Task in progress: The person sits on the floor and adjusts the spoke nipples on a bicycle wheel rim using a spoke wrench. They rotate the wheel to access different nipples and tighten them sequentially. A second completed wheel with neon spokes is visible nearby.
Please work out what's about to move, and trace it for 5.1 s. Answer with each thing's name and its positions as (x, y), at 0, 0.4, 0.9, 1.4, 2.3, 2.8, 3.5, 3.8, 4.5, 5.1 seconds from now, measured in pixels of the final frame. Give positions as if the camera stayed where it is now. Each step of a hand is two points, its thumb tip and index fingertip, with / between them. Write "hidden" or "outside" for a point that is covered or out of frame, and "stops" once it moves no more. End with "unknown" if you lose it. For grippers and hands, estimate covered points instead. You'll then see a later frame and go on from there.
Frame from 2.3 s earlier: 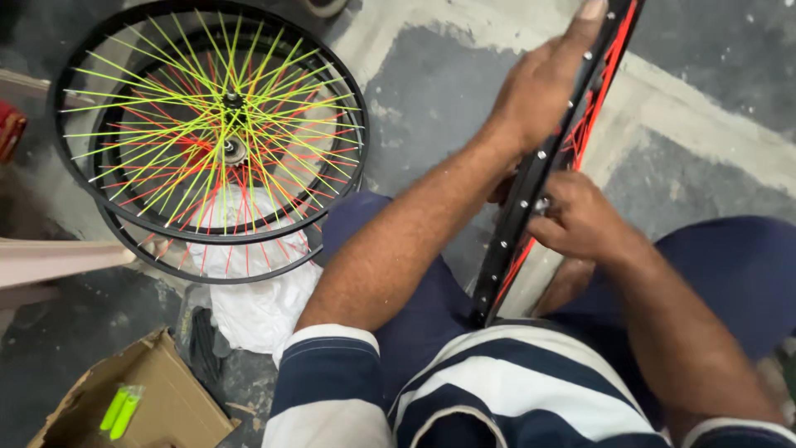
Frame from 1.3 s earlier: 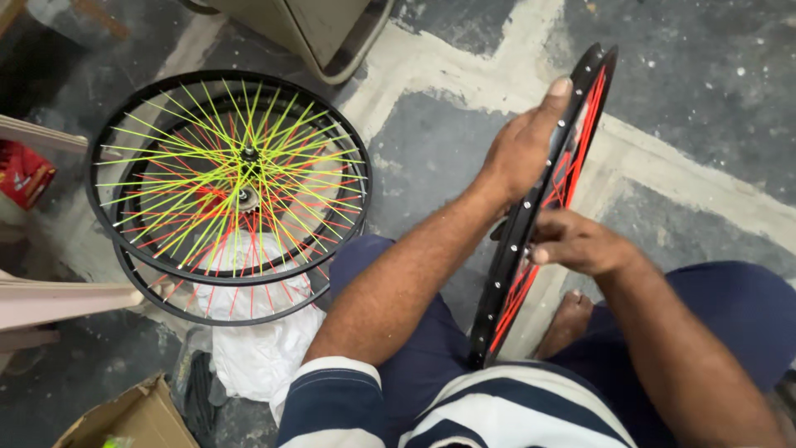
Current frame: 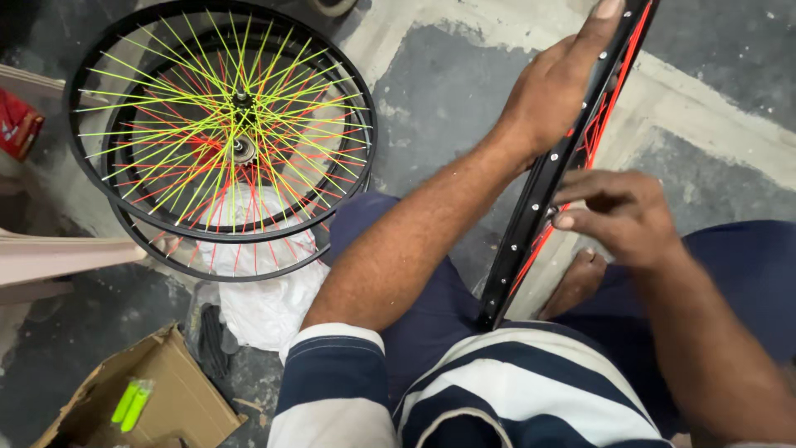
black bicycle wheel with red spokes: (566, 156) (570, 150) (573, 149) (570, 148) (567, 150) (581, 135) (599, 139) (595, 147) (603, 136) (602, 140)
round metal spoke wrench: (553, 214) (553, 209) (548, 213) (547, 211) (548, 210) (563, 213) (579, 197) (568, 206) (572, 203) (606, 168)
left hand: (603, 13)/(616, 44) (604, 12)/(623, 63) (598, 9)/(607, 80) (596, 9)/(600, 83) (597, 18)/(603, 81) (521, 267)/(495, 213) (552, 272)/(511, 210) (546, 272)/(509, 212) (546, 268)/(513, 210) (554, 243)/(529, 174)
right hand: (558, 228)/(551, 202) (534, 213)/(543, 190) (505, 208)/(505, 189) (511, 204)/(544, 198) (553, 208)/(551, 189) (564, 228)/(569, 206) (535, 190)/(560, 177) (561, 212)/(571, 189) (533, 184)/(558, 176) (592, 190)/(608, 170)

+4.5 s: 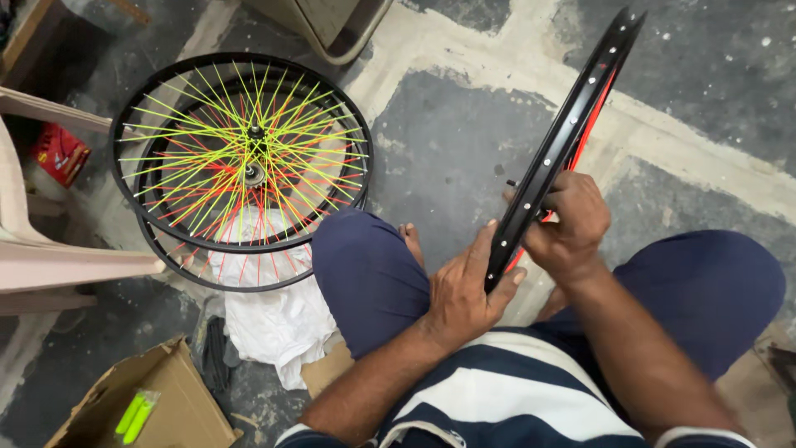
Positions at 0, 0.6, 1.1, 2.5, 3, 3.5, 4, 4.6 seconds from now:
black bicycle wheel with red spokes: (563, 152) (559, 154) (573, 142) (624, 208) (630, 186) (607, 165) (567, 203) (578, 187)
round metal spoke wrench: (545, 215) (573, 183) (558, 199) (667, 107) (701, 111) (640, 106) (601, 173) (594, 182)
left hand: (520, 274)/(488, 220) (524, 249)/(497, 185) (534, 257)/(501, 200) (564, 243)/(569, 222) (563, 237)/(571, 256) (552, 222)/(552, 237) (551, 274)/(544, 203) (513, 298)/(520, 233)
right hand: (510, 198)/(529, 190) (563, 204)/(575, 184) (538, 204)/(540, 186) (660, 133)/(692, 122) (673, 140)/(723, 124) (618, 133)/(650, 118) (587, 189)/(616, 171) (602, 171)/(598, 169)

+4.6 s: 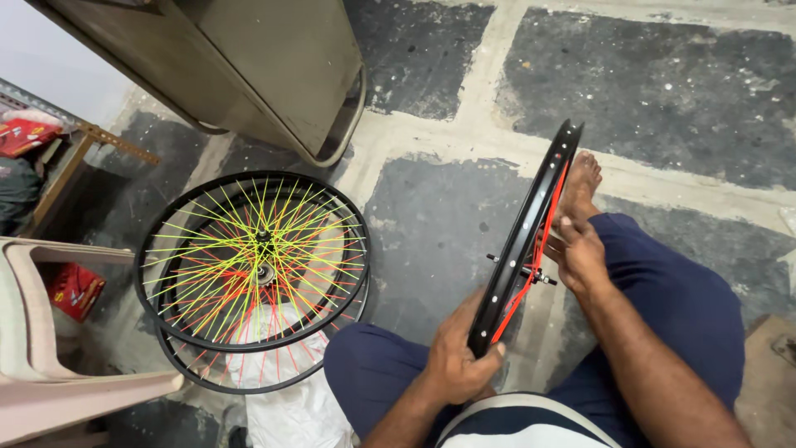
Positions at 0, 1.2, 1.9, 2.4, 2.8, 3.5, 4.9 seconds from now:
black bicycle wheel with red spokes: (527, 243) (486, 246) (476, 247) (474, 248) (480, 248) (483, 243) (487, 243)
round metal spoke wrench: (558, 231) (486, 274) (491, 291) (491, 292) (500, 284) (483, 292) (485, 276)
left hand: (497, 350)/(489, 289) (479, 319)/(445, 254) (486, 321)/(431, 251) (487, 323)/(438, 253) (490, 321)/(439, 251) (486, 322)/(436, 255) (466, 350)/(443, 325)
right hand: (562, 220)/(559, 220) (487, 285)/(474, 272) (467, 295)/(467, 268) (459, 281)/(471, 275) (487, 293)/(476, 270) (479, 305)/(459, 279) (476, 284)/(475, 267)

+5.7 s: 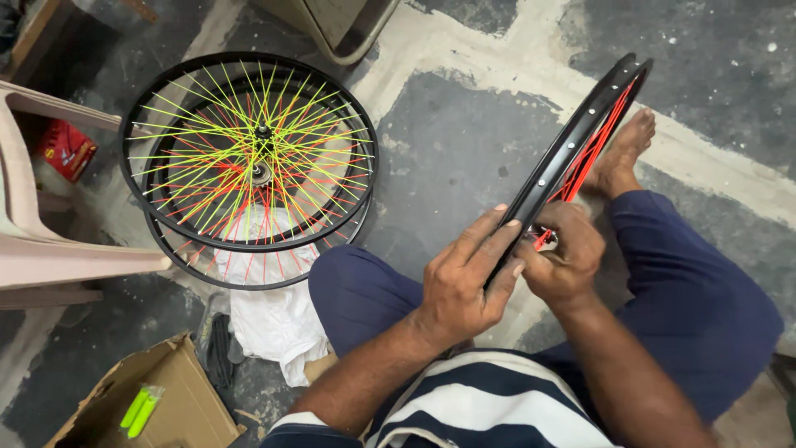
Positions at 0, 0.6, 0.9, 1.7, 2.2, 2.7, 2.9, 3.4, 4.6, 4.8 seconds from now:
black bicycle wheel with red spokes: (566, 180) (562, 191) (566, 188) (559, 183) (552, 175) (580, 153) (542, 178) (525, 192) (556, 192) (554, 193)
round metal spoke wrench: (539, 236) (519, 233) (528, 237) (526, 232) (530, 228) (650, 189) (739, 223) (597, 225) (552, 230) (546, 234)
left hand: (518, 263)/(513, 223) (513, 258)/(511, 219) (514, 261)/(515, 220) (514, 263)/(513, 221) (510, 262)/(483, 211) (527, 211)/(523, 172) (506, 172)/(533, 131) (517, 258)/(512, 208) (503, 294)/(487, 216) (502, 291)/(486, 216)
right hand: (522, 238)/(533, 223) (526, 236)/(508, 216) (508, 229)/(516, 217) (507, 233)/(502, 214) (522, 239)/(513, 212) (653, 206)/(669, 192) (736, 245)/(760, 229) (598, 238)/(608, 223) (516, 214)/(532, 203) (544, 237)/(546, 215)

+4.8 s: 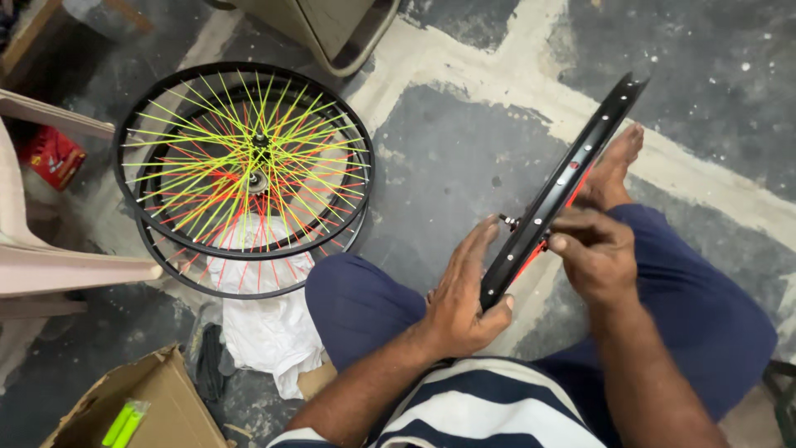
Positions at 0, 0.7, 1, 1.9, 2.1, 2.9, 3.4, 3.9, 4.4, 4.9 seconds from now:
black bicycle wheel with red spokes: (556, 199) (560, 189) (561, 193) (566, 197) (566, 187) (567, 194) (552, 192) (546, 184) (545, 186) (542, 194)
round metal spoke wrench: (547, 240) (545, 228) (556, 229) (556, 228) (544, 227) (534, 221) (525, 228) (532, 241) (534, 233) (516, 241)
left hand: (505, 297)/(489, 222) (502, 296)/(486, 219) (508, 299)/(492, 222) (507, 301)/(495, 225) (503, 293)/(499, 221) (495, 294)/(499, 256) (516, 257)/(514, 220) (510, 254)/(502, 218) (510, 256)/(505, 220) (514, 260)/(504, 227)
right hand: (546, 243)/(546, 221) (503, 215)/(506, 196) (522, 220)/(538, 200) (526, 241)/(520, 216) (510, 218)/(516, 203) (540, 196)/(530, 199) (527, 232)/(523, 213) (506, 241)/(517, 220) (507, 232)/(513, 213) (513, 246)/(496, 218)

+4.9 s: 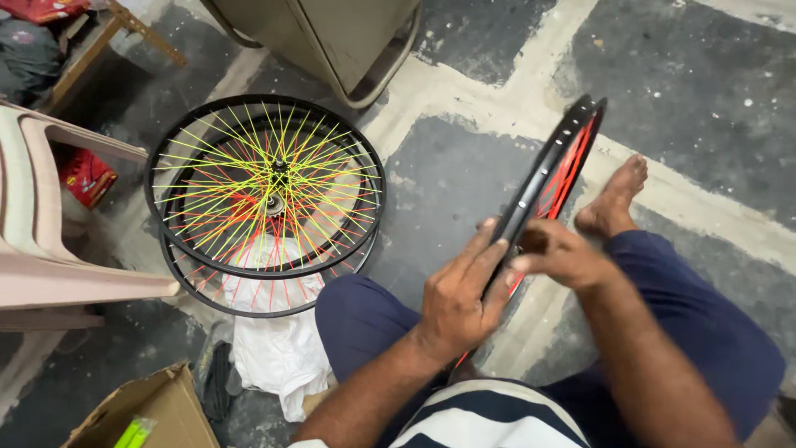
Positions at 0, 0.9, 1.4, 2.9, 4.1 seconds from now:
black bicycle wheel with red spokes: (540, 209) (549, 193) (545, 196) (549, 196) (506, 214)
round metal spoke wrench: (516, 255) (539, 247) (523, 245) (526, 252) (508, 253)
left hand: (511, 272)/(502, 239) (515, 269)/(507, 247) (514, 268)/(504, 248) (497, 290)/(497, 253) (494, 272)/(484, 245)
right hand: (513, 260)/(497, 232) (519, 246)/(530, 227) (502, 252)/(495, 232) (513, 263)/(536, 235) (492, 249)/(502, 234)

